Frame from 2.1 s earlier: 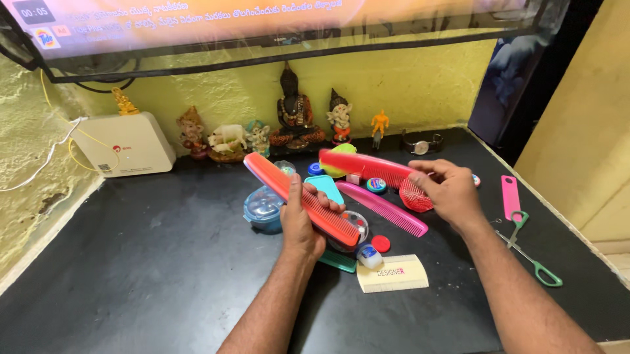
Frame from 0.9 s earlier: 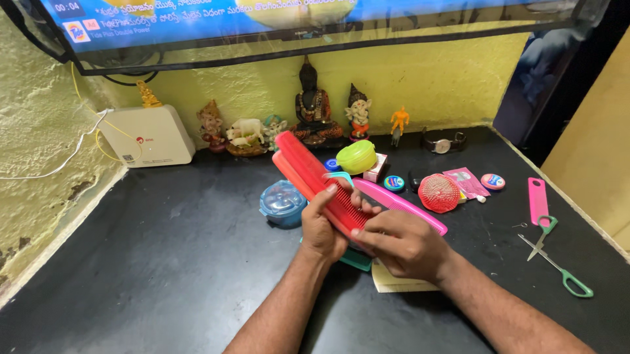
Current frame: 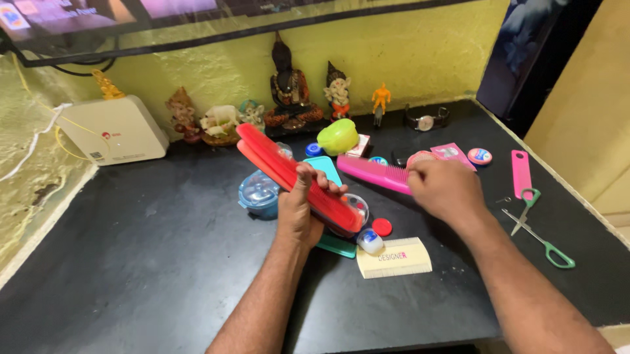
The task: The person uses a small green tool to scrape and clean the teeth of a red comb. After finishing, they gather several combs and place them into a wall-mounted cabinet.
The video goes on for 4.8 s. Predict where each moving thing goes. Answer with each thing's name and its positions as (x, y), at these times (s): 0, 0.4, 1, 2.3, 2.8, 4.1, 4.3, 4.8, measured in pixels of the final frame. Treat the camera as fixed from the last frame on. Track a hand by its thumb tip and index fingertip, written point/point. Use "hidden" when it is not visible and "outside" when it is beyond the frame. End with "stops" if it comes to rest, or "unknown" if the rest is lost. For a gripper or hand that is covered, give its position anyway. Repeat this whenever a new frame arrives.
large pink comb: (386, 176) (353, 153) (317, 178) (280, 299) (288, 290) (161, 288) (216, 291) (231, 230)
red comb: (298, 177) (309, 176) (309, 183) (294, 266) (291, 265) (144, 204) (221, 240) (227, 177)
orange comb: (281, 181) (289, 179) (291, 173) (294, 259) hidden (179, 210) (198, 197) (235, 172)
brown and amber comb: hidden hidden hidden hidden hidden (198, 224) (247, 237) (247, 174)
left hand: (301, 167)/(312, 171) (325, 174)/(322, 168) (337, 174)/(340, 166) (255, 303)/(267, 258) (259, 294)/(279, 250) (221, 269)/(202, 259) (255, 276)/(243, 267) (276, 228)/(272, 213)
right hand: (414, 175)/(413, 171) (395, 168)/(385, 166) (355, 198)/(351, 183) (349, 199)/(346, 192) (349, 200)/(349, 193) (351, 201)/(349, 192) (349, 203)/(348, 194) (346, 208)/(337, 184)

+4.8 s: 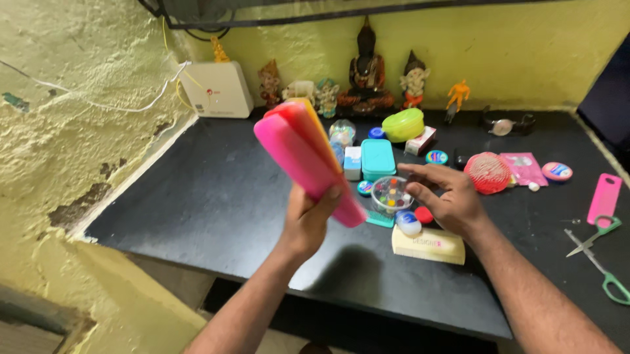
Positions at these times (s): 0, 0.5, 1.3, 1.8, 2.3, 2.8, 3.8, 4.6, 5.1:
large pink comb: (309, 170) (388, 126) (312, 136) (279, 127) (356, 134) (368, 148) (380, 153) (399, 144) (318, 173)
red comb: (307, 136) (305, 138) (302, 140) (270, 132) (345, 137) (356, 150) (362, 152) (376, 143) (295, 176)
purple comb: hidden hidden (294, 144) (261, 137) hidden hidden hidden hidden hidden
brown and amber comb: (324, 137) (394, 95) hidden hidden hidden hidden hidden hidden hidden
left hand: (339, 188)/(338, 176) (415, 145)/(413, 128) (334, 123)/(334, 127) (308, 117)/(307, 126) (377, 140)/(371, 138) (390, 153)/(385, 148) (400, 166)/(402, 153) (425, 167)/(420, 157) (346, 194)/(335, 172)
right hand: (406, 189)/(401, 166) (400, 190)/(404, 169) (534, 133)/(510, 134) (412, 198)/(411, 184) (431, 174)/(434, 154) (395, 196)/(409, 142) (396, 205)/(391, 172) (392, 211)/(392, 198) (444, 160)/(428, 141)

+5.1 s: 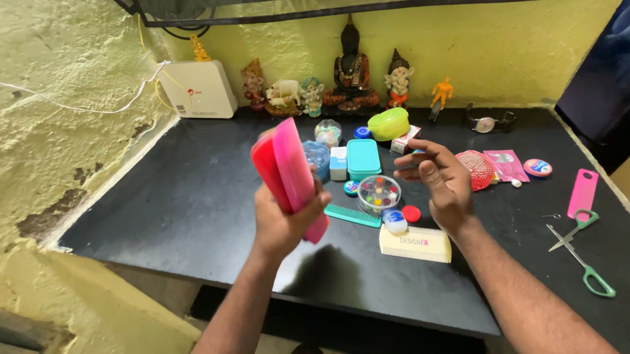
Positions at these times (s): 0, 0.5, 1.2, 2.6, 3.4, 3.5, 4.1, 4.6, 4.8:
large pink comb: (299, 179) (367, 156) (376, 178) (315, 210) (352, 242) (338, 234) (345, 273) outside outside
red comb: (277, 182) (349, 163) (353, 192) (297, 211) (332, 236) (319, 232) (311, 265) outside outside
orange comb: hidden (367, 128) (369, 173) hidden hidden hidden hidden hidden hidden
purple comb: hidden (336, 170) (347, 182) (286, 213) hidden hidden hidden hidden hidden
brown and amber comb: hidden (364, 115) (357, 170) hidden hidden hidden hidden hidden hidden
left hand: (327, 200)/(317, 177) (376, 186)/(370, 174) (373, 184)/(369, 166) (323, 234)/(322, 203) (375, 261)/(367, 243) (364, 252)/(356, 238) (381, 277)/(364, 259) outside outside
right hand: (424, 166)/(409, 146) (400, 188)/(395, 164) (387, 187)/(387, 165) (422, 200)/(454, 155) outside outside outside/(622, 216) outside/(164, 351) outside

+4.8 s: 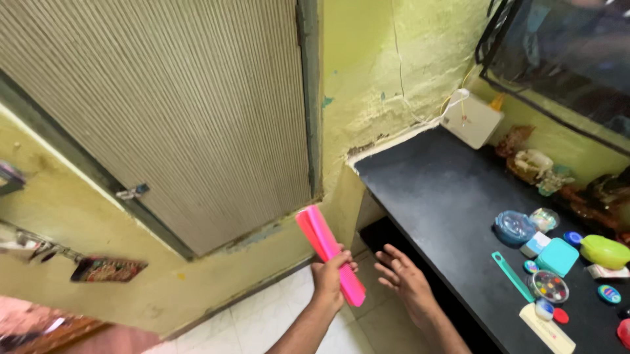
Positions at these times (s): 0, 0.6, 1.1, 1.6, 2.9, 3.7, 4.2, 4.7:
large pink comb: (337, 255) (280, 226) (230, 269) (250, 329) (110, 303) (88, 279) (98, 269) (147, 260)
red comb: (323, 254) (270, 225) (216, 273) (236, 337) (101, 315) (74, 292) (83, 281) (135, 266)
orange comb: hidden hidden hidden hidden hidden hidden (69, 273) (123, 255)
ribbed cabinet door: (197, 118) (197, 118) (197, 118) (197, 118) (197, 118) (192, 130) (200, 124) (232, 147)
left hand: (347, 255)/(342, 248) (290, 223)/(289, 221) (236, 261)/(238, 263) (253, 317)/(254, 318) (118, 301)/(114, 292) (88, 275)/(92, 272) (96, 263)/(98, 261) (143, 254)/(149, 249)
right hand: (397, 263)/(387, 250) (389, 222)/(407, 215) (297, 220)/(296, 206) (237, 283)/(230, 269) (115, 248)/(118, 229) (118, 164)/(89, 122) (125, 169)/(108, 124) (184, 223)/(171, 190)

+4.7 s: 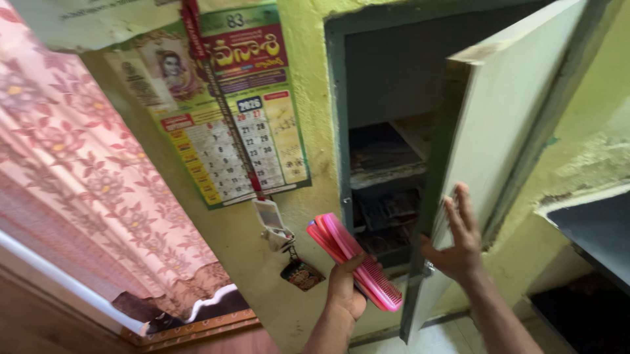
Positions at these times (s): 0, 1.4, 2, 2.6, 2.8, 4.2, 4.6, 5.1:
large pink comb: (362, 261) (453, 278) (432, 242) (349, 157) (327, 162) (320, 163) hidden hidden
red comb: (350, 264) (461, 261) (426, 219) (395, 190) (385, 186) (378, 144) (327, 148) (326, 147)
orange comb: (342, 250) (441, 260) (409, 240) (374, 222) (365, 217) (374, 205) (370, 212) (371, 211)
ribbed cabinet door: (482, 167) (538, 199) (538, 199) (538, 199) hidden hidden hidden hidden
left hand: (361, 254)/(362, 250) (447, 275)/(456, 272) (418, 254)/(423, 246) (379, 227)/(377, 227) (374, 225)/(364, 223) (370, 209)/(374, 213) (364, 225)/(367, 218) (365, 224)/(368, 220)
right hand: (424, 233)/(446, 197) (515, 286)/(512, 255) (434, 252)/(428, 231) (348, 161)/(347, 152) (326, 165)/(327, 160) (374, 177)/(367, 175) (322, 159)/(318, 157) (317, 162)/(319, 164)

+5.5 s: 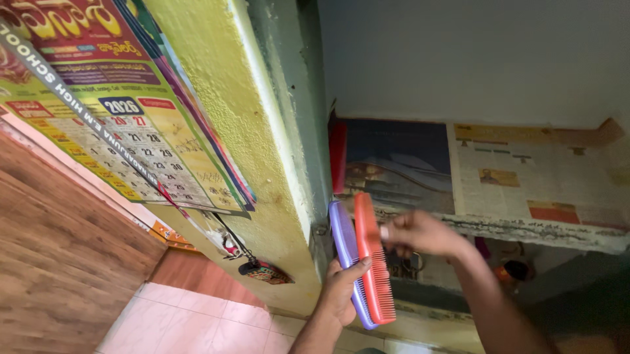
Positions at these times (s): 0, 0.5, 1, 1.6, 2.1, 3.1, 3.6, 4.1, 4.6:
orange comb: (374, 258) (357, 155) (332, 151) (336, 154) stops
purple comb: (350, 264) (353, 274) (341, 273) (377, 257) (413, 198) (353, 159) (350, 160) stops
brown and amber comb: hidden hidden hidden (355, 256) (365, 271) (342, 274) (343, 272) (361, 246) (353, 148)
left hand: (367, 260)/(372, 252) (349, 266)/(359, 258) (341, 268)/(352, 257) (379, 256)/(376, 250) (367, 254)/(375, 259) (347, 273)/(352, 261) (346, 271)/(351, 261) (364, 231)/(365, 224) (351, 235)/(345, 222)
right hand: (380, 230)/(383, 239) (366, 151)/(360, 153) (337, 145)/(338, 145) (387, 231)/(382, 235) (422, 179)/(414, 188) (356, 142)/(360, 143) (352, 149)/(362, 140) (366, 256)/(364, 260) (357, 153)/(358, 148)

